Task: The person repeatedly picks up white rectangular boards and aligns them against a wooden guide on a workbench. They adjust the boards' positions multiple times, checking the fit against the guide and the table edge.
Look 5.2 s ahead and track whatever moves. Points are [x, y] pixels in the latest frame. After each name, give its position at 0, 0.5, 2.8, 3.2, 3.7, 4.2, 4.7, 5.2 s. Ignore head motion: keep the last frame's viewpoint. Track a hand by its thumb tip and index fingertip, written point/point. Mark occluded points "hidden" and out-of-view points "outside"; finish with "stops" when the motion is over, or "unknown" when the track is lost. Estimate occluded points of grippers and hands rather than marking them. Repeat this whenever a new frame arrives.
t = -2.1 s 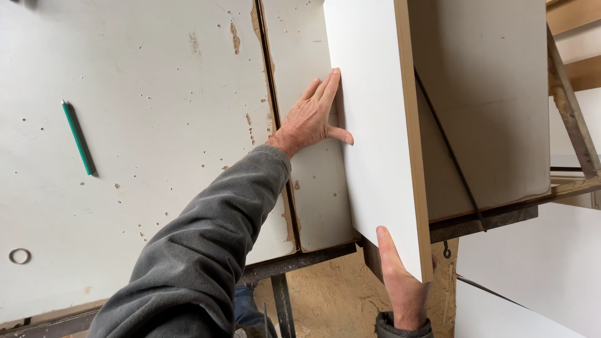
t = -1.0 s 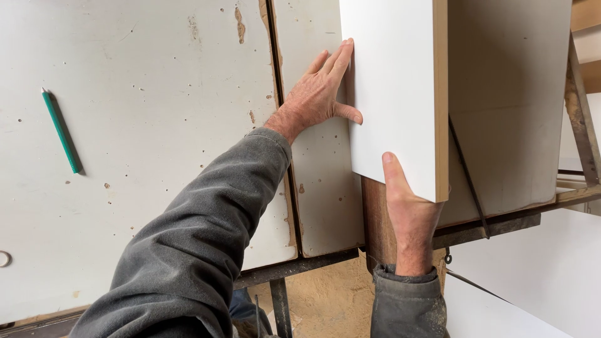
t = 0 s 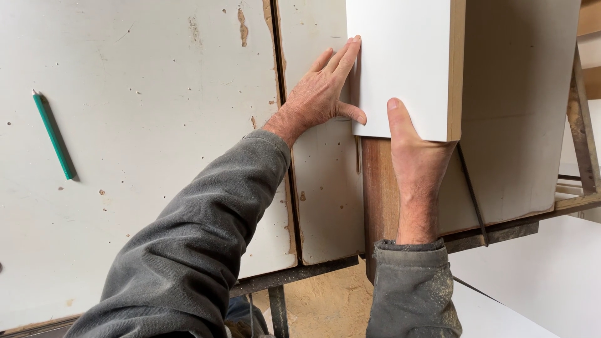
white rectangular board: [403, 64] [405, 54] [474, 239] [427, 187] [413, 175] [404, 178] [403, 168] [401, 165]
left hand: [359, 132]/[355, 39] [365, 117]/[361, 40] [391, 262]/[371, 171] [370, 208]/[378, 128] [366, 197]/[370, 115] [365, 197]/[366, 114] [364, 193]/[365, 110] [362, 190]/[363, 108]
right hand: [395, 104]/[412, 92] [396, 88]/[412, 77] [469, 334]/[503, 306] [428, 229]/[453, 214] [417, 205]/[474, 175] [411, 193]/[468, 137] [409, 186]/[465, 130] [408, 182]/[462, 122]

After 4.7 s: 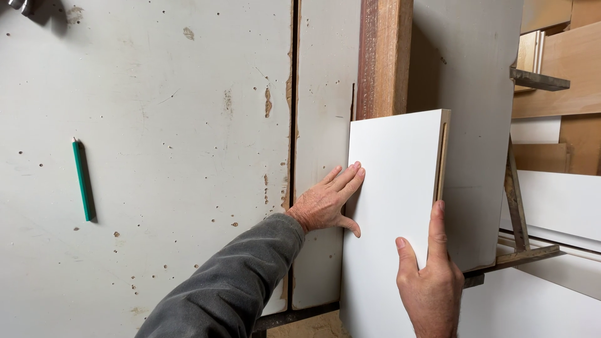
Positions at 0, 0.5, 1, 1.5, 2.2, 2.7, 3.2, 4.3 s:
white rectangular board: [393, 225] [391, 222] [390, 223] [385, 229] [388, 201] [392, 151] [392, 117] [398, 68]
left hand: [355, 241]/[361, 170] [354, 238]/[360, 169] [353, 238]/[360, 168] [356, 235]/[359, 164] [357, 214]/[358, 145] [356, 214]/[357, 145] [355, 213]/[356, 143] [360, 151]/[359, 77]
right hand: [399, 243]/[444, 205] [399, 239]/[442, 199] [398, 234]/[442, 195] [391, 334]/[423, 306] [392, 305]/[425, 280] [393, 252]/[434, 219] [396, 204]/[440, 165] [407, 107]/[452, 50]

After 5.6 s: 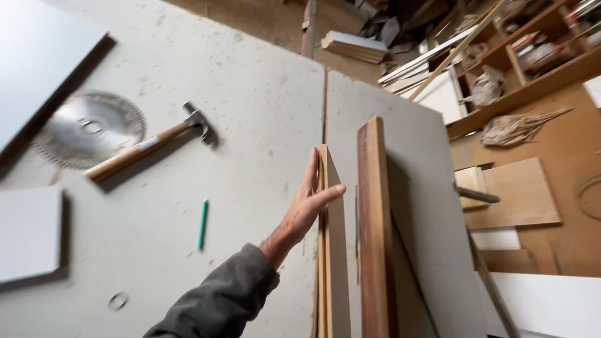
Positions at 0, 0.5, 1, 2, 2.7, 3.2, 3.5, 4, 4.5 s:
white rectangular board: [332, 249] outside outside [404, 324] [401, 280] [400, 274] [399, 273] stops
left hand: [340, 187]/[315, 153] [296, 332]/[289, 256] outside [371, 316]/[357, 272] [375, 291]/[374, 247] stops

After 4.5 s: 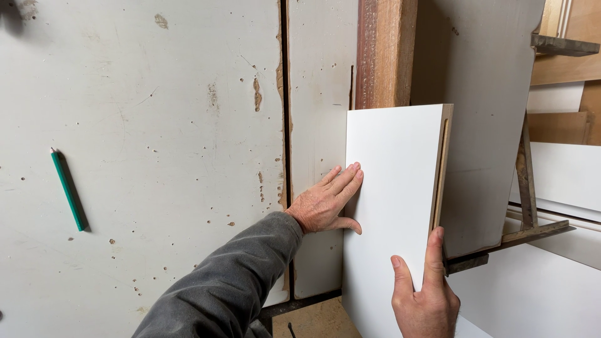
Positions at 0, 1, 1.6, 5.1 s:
white rectangular board: [393, 216] [393, 214] [395, 100] outside
left hand: [358, 236]/[360, 172] [358, 234]/[359, 170] [358, 186]/[359, 158] outside
right hand: [395, 263]/[441, 230] [396, 258]/[442, 224] [400, 107]/[462, 39] unknown

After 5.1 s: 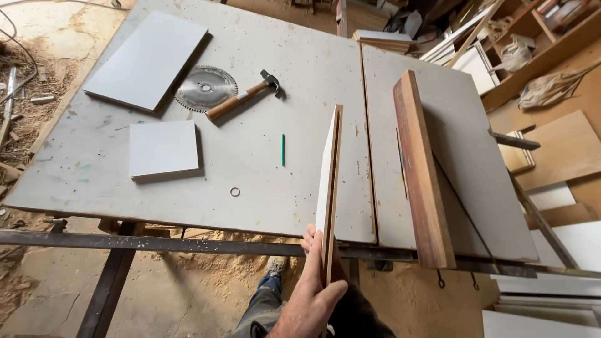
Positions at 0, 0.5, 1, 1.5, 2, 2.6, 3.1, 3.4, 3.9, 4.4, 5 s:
white rectangular board: [330, 192] [326, 205] [326, 206] [323, 218] [234, 206] [127, 82] [146, 51] [144, 57] [144, 57] [144, 57] hidden
left hand: [338, 284]/[313, 231] [349, 330]/[319, 258] [351, 309]/[323, 247] [309, 291]/[309, 244] [192, 228]/[201, 222] [25, 132]/[95, 125] [113, 94]/[117, 99] [110, 109]/[114, 127] [237, 237]/[232, 247] [329, 318]/[318, 317] outside

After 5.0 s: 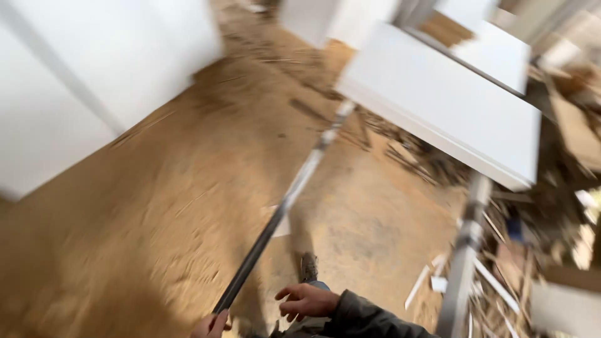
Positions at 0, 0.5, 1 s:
white rectangular board: [443, 101] [443, 101] [448, 87]
right hand: [284, 306]/[278, 299] [365, 205]/[356, 207] [437, 93]/[426, 96]

